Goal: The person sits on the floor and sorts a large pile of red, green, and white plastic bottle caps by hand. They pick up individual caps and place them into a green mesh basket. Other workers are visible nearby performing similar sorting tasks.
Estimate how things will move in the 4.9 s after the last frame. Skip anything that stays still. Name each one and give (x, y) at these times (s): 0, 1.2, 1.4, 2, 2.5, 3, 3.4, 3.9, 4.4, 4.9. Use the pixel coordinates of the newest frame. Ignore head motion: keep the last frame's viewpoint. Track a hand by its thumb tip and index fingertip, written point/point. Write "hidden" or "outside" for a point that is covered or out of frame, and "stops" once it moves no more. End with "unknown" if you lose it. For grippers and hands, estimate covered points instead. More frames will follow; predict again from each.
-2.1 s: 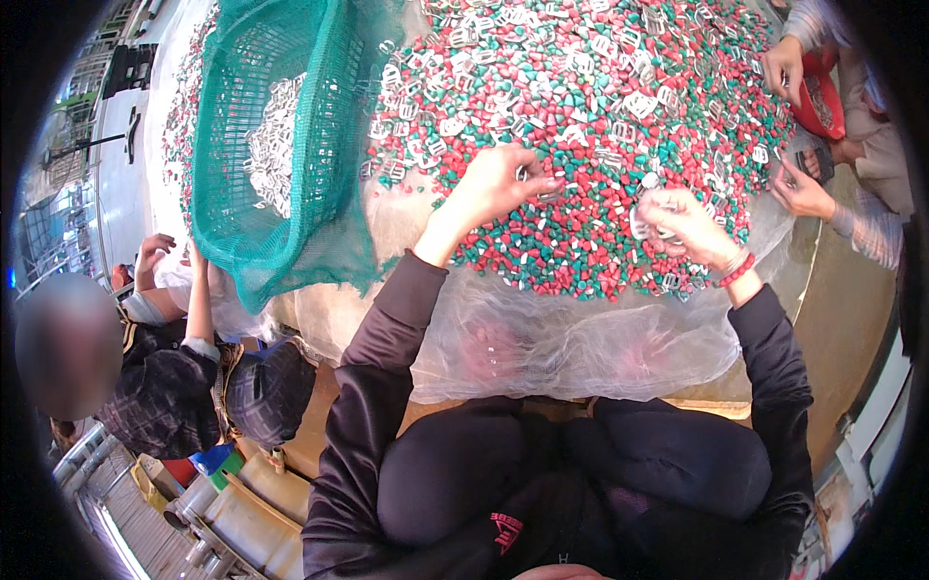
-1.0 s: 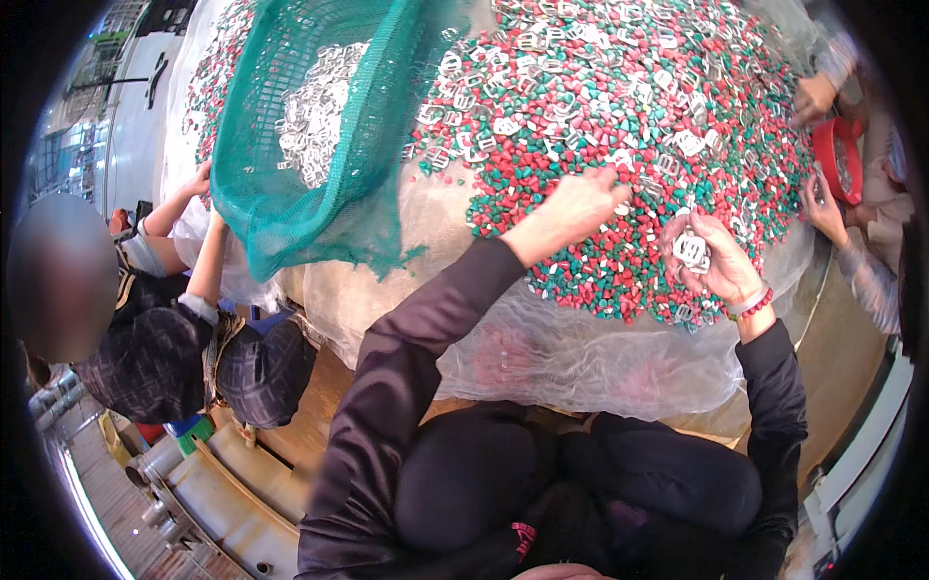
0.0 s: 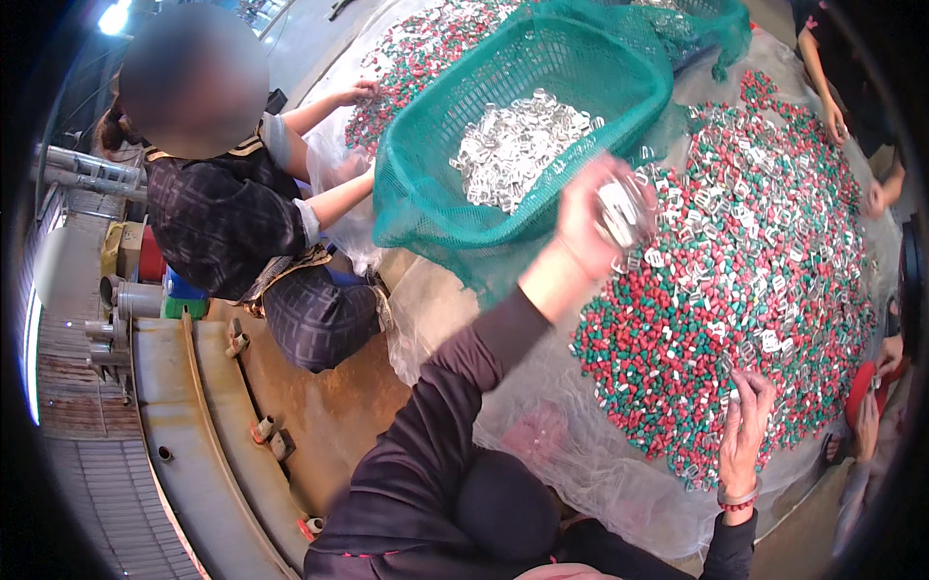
bunch of silver metal buckles: hidden hidden hidden hidden hidden hidden (720, 345) (674, 380) (706, 375) (722, 397)
bunch of silver metal buckles: hidden hidden hidden hidden hidden hidden hidden hidden (747, 411) (726, 420)
left hand: (597, 167)/(626, 184) (616, 189)/(603, 161) (624, 178)/(613, 152) (636, 247)/(633, 227) (731, 364)/(739, 349) (736, 371)/(754, 362) (721, 348)/(726, 334) (673, 383)/(679, 367) (704, 379)/(705, 371) (724, 390)/(728, 382)
right hand: (733, 407)/(734, 374) (759, 386)/(752, 372) (767, 391)/(760, 378) (772, 384)/(763, 366) (790, 418)/(787, 396) (732, 421)/(750, 392) (722, 400)/(723, 387) (695, 406)/(704, 386) (756, 410)/(743, 400) (744, 400)/(725, 390)

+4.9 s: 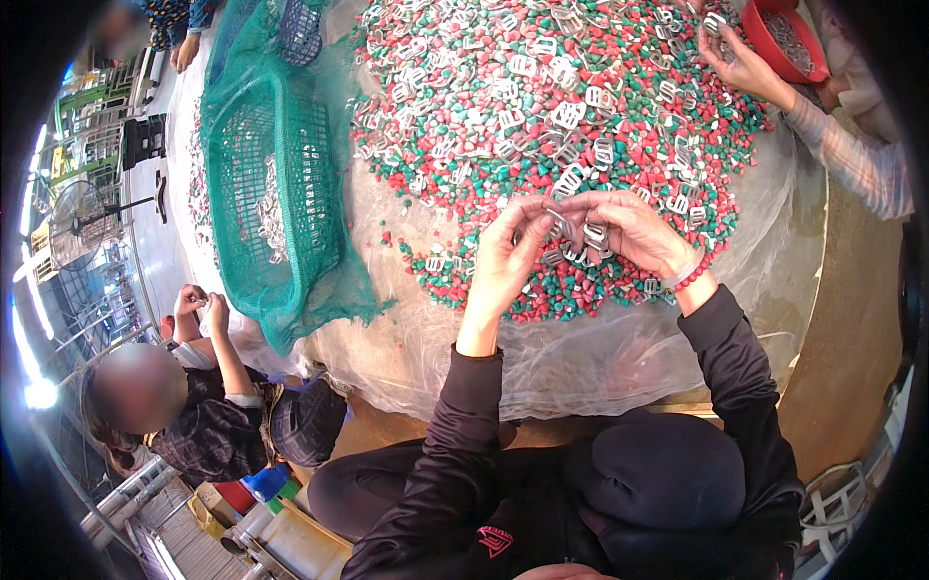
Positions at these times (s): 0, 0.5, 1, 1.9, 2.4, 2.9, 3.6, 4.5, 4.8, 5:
bunch of silver metal buckles: (557, 223) (548, 240) hidden hidden (489, 295) (425, 275) (434, 237) (496, 215) (543, 232) (549, 242)
bunch of silver metal buckles: (595, 235) (586, 235) (634, 249) (605, 220) (615, 245) (634, 245) (666, 243) (609, 238) (612, 254) (608, 244)
left hand: (549, 218)/(551, 204) (546, 228)/(547, 208) (547, 256)/(533, 254) (496, 249)/(491, 260) (505, 290)/(491, 287) (415, 261)/(421, 256) (463, 235)/(451, 229) (493, 220)/(492, 214) (540, 238)/(538, 219) (566, 251)/(558, 239)
right hand: (590, 200)/(564, 210) (575, 247)/(571, 239) (615, 232)/(619, 240) (603, 195)/(588, 199) (597, 247)/(583, 236) (577, 243)/(568, 230) (679, 211)/(648, 239) (603, 230)/(602, 239) (612, 231)/(590, 234) (588, 233)/(579, 229)

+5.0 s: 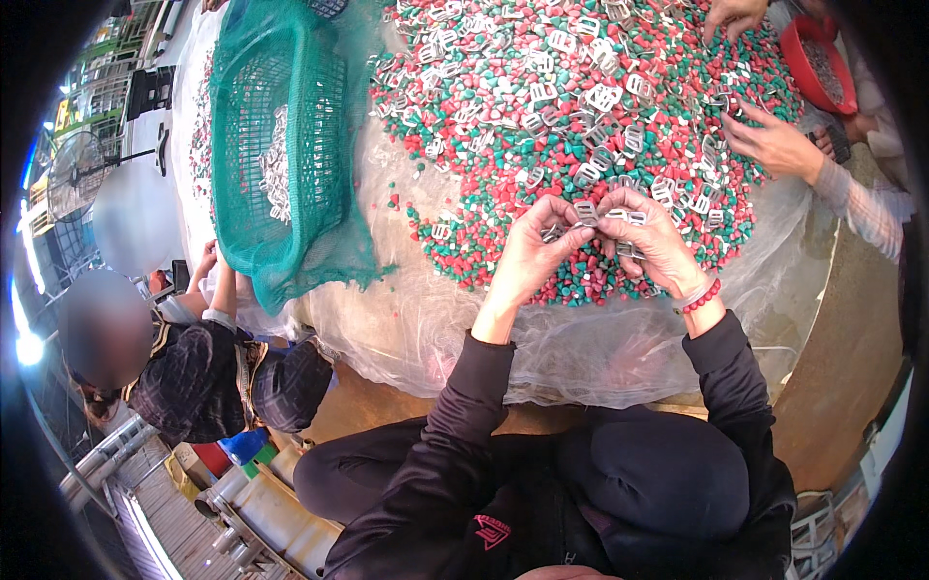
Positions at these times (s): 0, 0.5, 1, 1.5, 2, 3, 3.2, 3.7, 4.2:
bunch of silver metal buckles: (569, 222) (558, 222) (408, 249) (466, 224) (511, 191) (586, 167) (574, 175) (538, 199) hidden
bunch of silver metal buckles: (629, 232) (617, 237) (640, 289) (640, 246) (639, 216) (740, 216) (713, 206) (717, 212) (676, 211)
left hand: (585, 233)/(578, 220) (579, 218)/(574, 206) (391, 233)/(402, 219) (483, 212)/(475, 215) (530, 191)/(525, 175) (611, 179)/(615, 143) (599, 184)/(591, 168) (540, 153)/(539, 156) (625, 190)/(618, 176)
right hand: (611, 218)/(600, 213) (603, 227)/(597, 229) (637, 280)/(622, 306) (604, 194)/(588, 158) (620, 191)/(613, 197) (767, 196)/(720, 163) (733, 172)/(692, 158) (715, 172)/(709, 173) (663, 183)/(659, 190)

